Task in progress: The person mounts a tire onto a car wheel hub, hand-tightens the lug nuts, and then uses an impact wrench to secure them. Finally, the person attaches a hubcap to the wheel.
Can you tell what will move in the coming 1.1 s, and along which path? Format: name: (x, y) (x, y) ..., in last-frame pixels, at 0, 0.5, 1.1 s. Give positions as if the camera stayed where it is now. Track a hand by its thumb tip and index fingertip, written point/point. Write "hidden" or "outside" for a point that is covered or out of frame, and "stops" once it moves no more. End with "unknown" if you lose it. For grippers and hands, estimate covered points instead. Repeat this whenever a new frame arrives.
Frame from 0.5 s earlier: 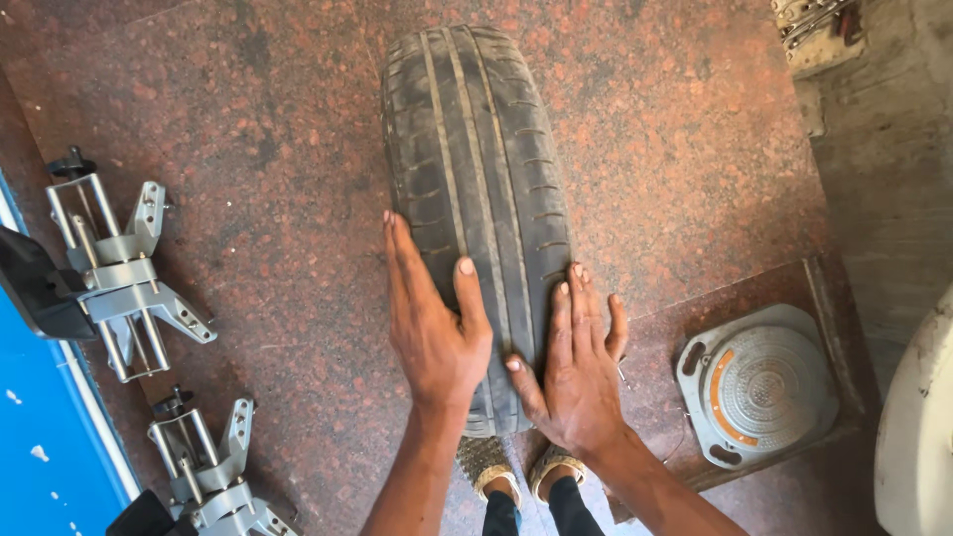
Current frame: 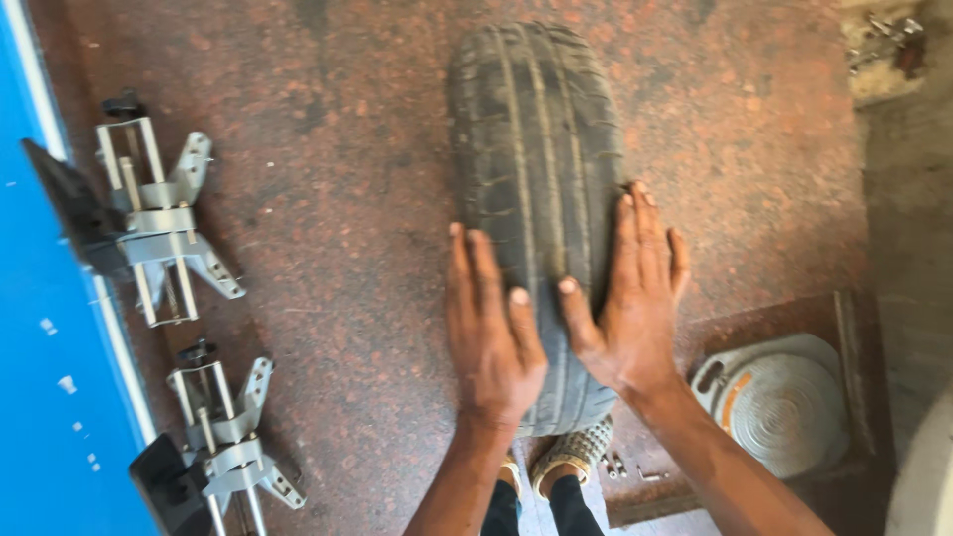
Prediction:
worn black car tire: (536, 223) (523, 242) (549, 204)
left hand: (517, 290)/(476, 232) (510, 201)/(481, 144) (524, 210)/(503, 150)
right hand: (566, 284)/(632, 199) (548, 294)/(615, 217) (559, 39)/(582, 16)

